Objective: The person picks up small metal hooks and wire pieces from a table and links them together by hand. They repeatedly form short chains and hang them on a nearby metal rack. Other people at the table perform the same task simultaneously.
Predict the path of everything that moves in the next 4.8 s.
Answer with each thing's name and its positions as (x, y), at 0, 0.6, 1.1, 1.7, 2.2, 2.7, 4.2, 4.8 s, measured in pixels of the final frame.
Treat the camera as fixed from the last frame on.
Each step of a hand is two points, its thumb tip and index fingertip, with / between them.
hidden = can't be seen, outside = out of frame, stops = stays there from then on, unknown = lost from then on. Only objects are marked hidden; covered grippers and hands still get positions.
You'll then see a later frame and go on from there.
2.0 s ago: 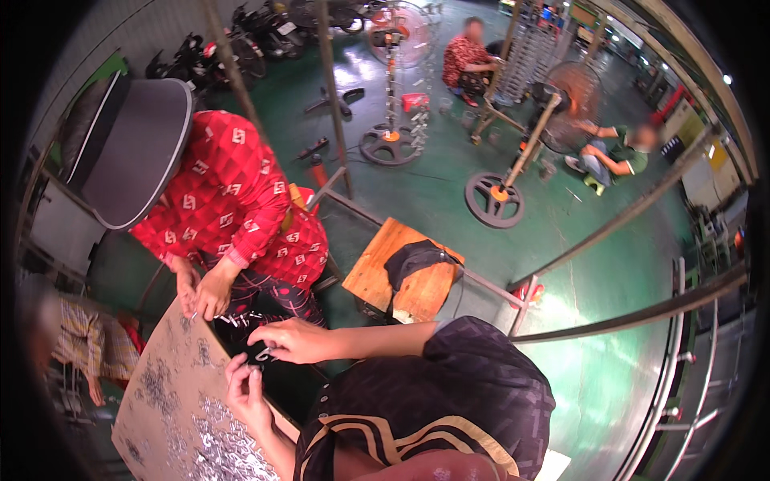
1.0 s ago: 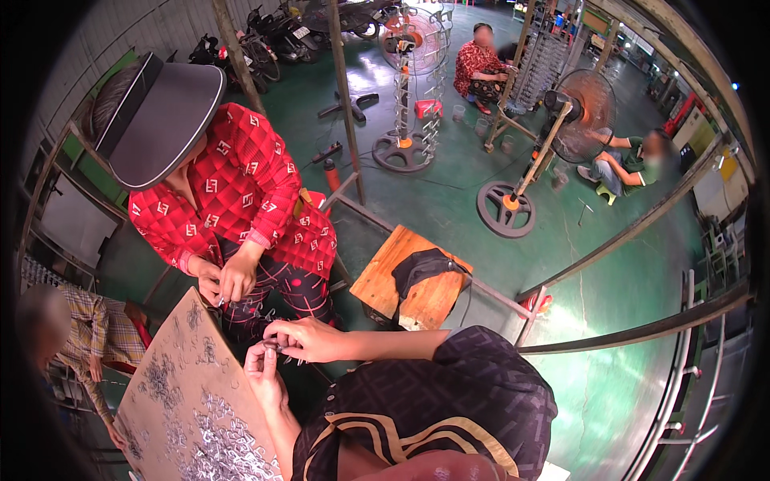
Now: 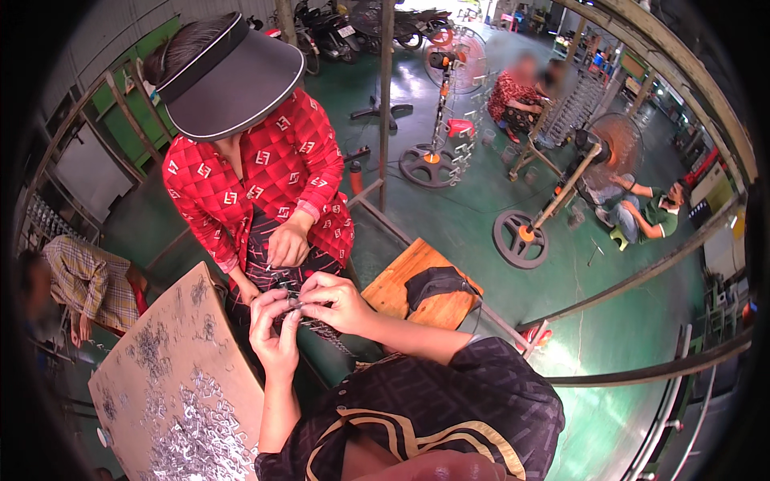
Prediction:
long chain of metal hooks: (322, 329) (341, 202) (384, 124) (442, 64) (442, 74) (477, 87) (484, 95) (482, 113)
left hand: (295, 313)/(290, 306) (300, 322)/(298, 319) (308, 325)/(306, 323) (308, 309)/(305, 308) (313, 309)/(310, 307) (319, 307)/(316, 304) stops
right hand: (303, 310)/(298, 300) (328, 146)/(328, 140) (399, 28)/(399, 31) outside outside outside outside (530, 122)/(528, 127)

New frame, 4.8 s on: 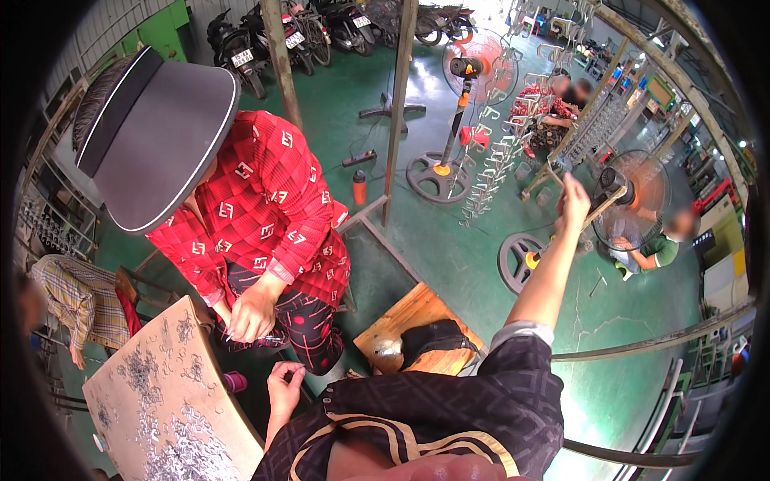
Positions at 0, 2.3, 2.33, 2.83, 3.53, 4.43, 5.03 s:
left hand: (302, 371)/(299, 368) (309, 412)/(309, 418) (309, 412)/(310, 418) (310, 404)/(304, 408) (432, 299)/(431, 295) (449, 259)/(447, 256) (446, 256)/(444, 254)
right hand: (565, 173)/(561, 177) (391, 333)/(392, 330) (394, 331)/(395, 328) (464, 268)/(470, 263) (460, 244)/(464, 236) (466, 251)/(469, 249) (465, 246)/(468, 242)

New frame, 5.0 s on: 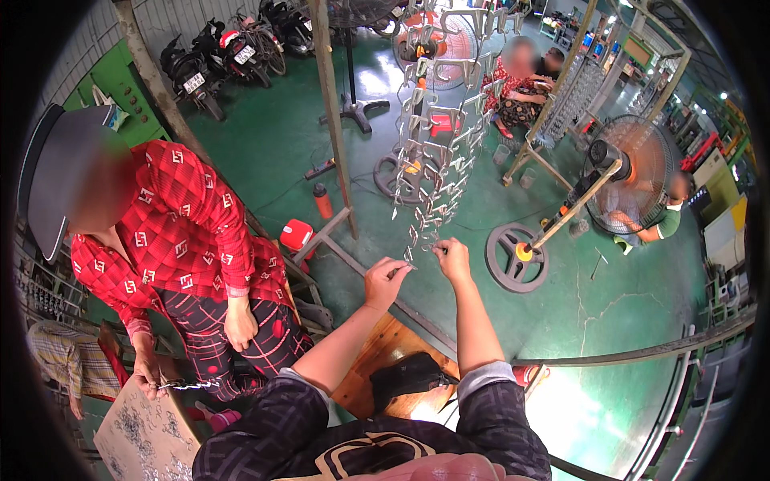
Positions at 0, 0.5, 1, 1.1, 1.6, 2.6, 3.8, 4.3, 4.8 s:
left hand: (407, 268)/(405, 265) (408, 266)/(405, 263) (406, 263)/(404, 260) (407, 263)/(406, 261) (410, 262)/(409, 261) (400, 255)/(398, 256) (424, 267)/(423, 262) (426, 263)/(424, 259) (416, 261)/(414, 259)
right hand: (433, 251)/(437, 245) (428, 269)/(433, 266) (428, 270)/(433, 269) (427, 270)/(432, 269) (428, 271)/(432, 271) (428, 272)/(431, 271) (429, 273)/(431, 269) (438, 258)/(441, 254) (451, 224)/(458, 206)

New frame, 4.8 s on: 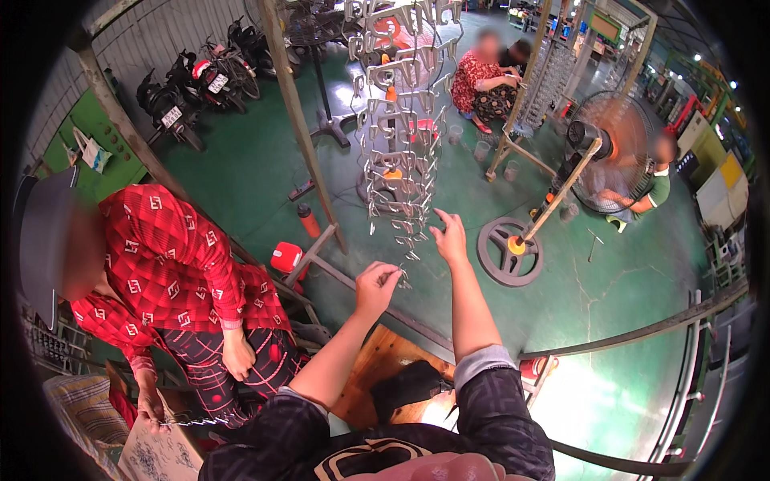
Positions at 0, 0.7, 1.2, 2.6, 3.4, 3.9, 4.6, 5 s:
short chain of metal hooks: (402, 279) (396, 292) (404, 303) outside outside outside outside outside
small metal hook: hidden (431, 235) (421, 266) hidden hidden hidden hidden hidden
left hand: (398, 273)/(396, 271) (391, 288)/(389, 287) (399, 297)/(397, 293) outside outside outside outside outside
right hand: (431, 230)/(436, 211) (430, 237)/(434, 232) (429, 269)/(430, 269) outside outside outside outside outside

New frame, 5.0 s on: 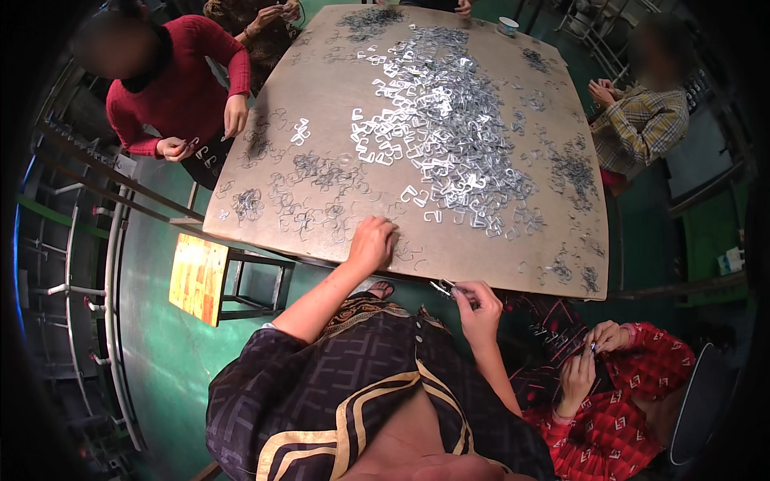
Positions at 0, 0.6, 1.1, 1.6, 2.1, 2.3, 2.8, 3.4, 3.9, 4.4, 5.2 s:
small metal hook: hidden hidden hidden hidden (490, 229) (492, 230) (475, 247) (455, 281) hidden hidden hidden
thin wire link: hidden (395, 206) (443, 281) hidden hidden hidden hidden hidden hidden hidden hidden
thin wire link: hidden hidden hidden hidden hidden hidden hidden hidden (403, 211) (443, 264) hidden
left hand: (394, 238)/(395, 232) (388, 220)/(383, 219) (437, 287)/(436, 282) (438, 292)/(438, 289) (437, 298)/(436, 294) (443, 298)/(441, 296) (450, 298)/(450, 293) (447, 302)/(447, 297) (396, 216)/(394, 214) (439, 264)/(437, 260) (450, 302)/(450, 298)
right hand: (456, 291)/(459, 287) (452, 300)/(454, 291) (446, 294)/(456, 283) (473, 270)/(480, 259) (485, 234)/(493, 227) (483, 233)/(493, 226) (478, 247)/(479, 248) (459, 287)/(461, 281) (456, 299)/(457, 288) (455, 301)/(470, 280) (485, 257)/(493, 243)

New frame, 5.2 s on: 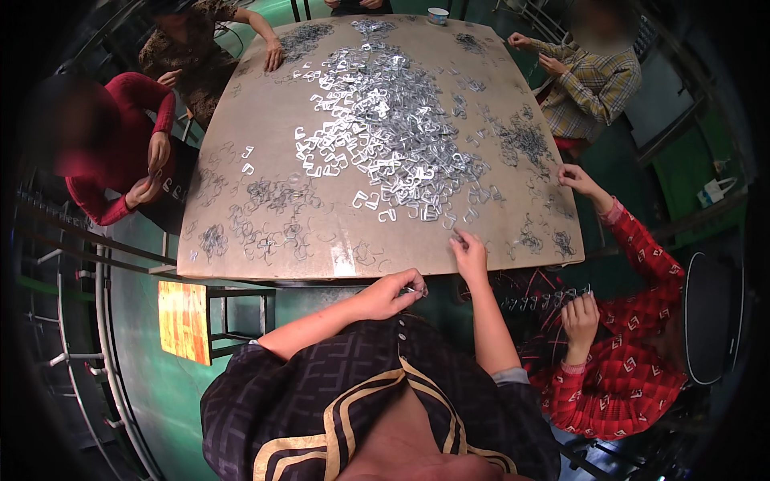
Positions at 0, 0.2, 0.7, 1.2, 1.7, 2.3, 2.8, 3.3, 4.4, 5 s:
short chain of metal hooks: (416, 291) (415, 294) (422, 301) (423, 299) (428, 281) (426, 289) (433, 297) (424, 299) (422, 290) (411, 296)
small metal hook: (449, 221) (449, 221) (454, 217) (460, 247) (426, 262) hidden hidden hidden hidden hidden
thin wire link: hidden hidden hidden hidden hidden hidden hidden hidden (387, 260) (411, 284)
left hand: (417, 295)/(417, 292) (420, 302)/(419, 297) (427, 309)/(427, 302) (429, 307)/(430, 299) (428, 287)/(425, 281) (386, 213)/(374, 192) (400, 181)/(387, 161) (330, 194)/(315, 181) (389, 254)/(388, 253) (409, 290)/(411, 288)
right hand: (448, 245)/(454, 228) (444, 224)/(452, 213) (445, 225)/(454, 214) (459, 249)/(457, 243) (437, 266)/(429, 274) (446, 285)/(440, 284) (449, 295)/(443, 294) (436, 299)/(432, 297) (424, 294)/(422, 287) (410, 299)/(410, 292)

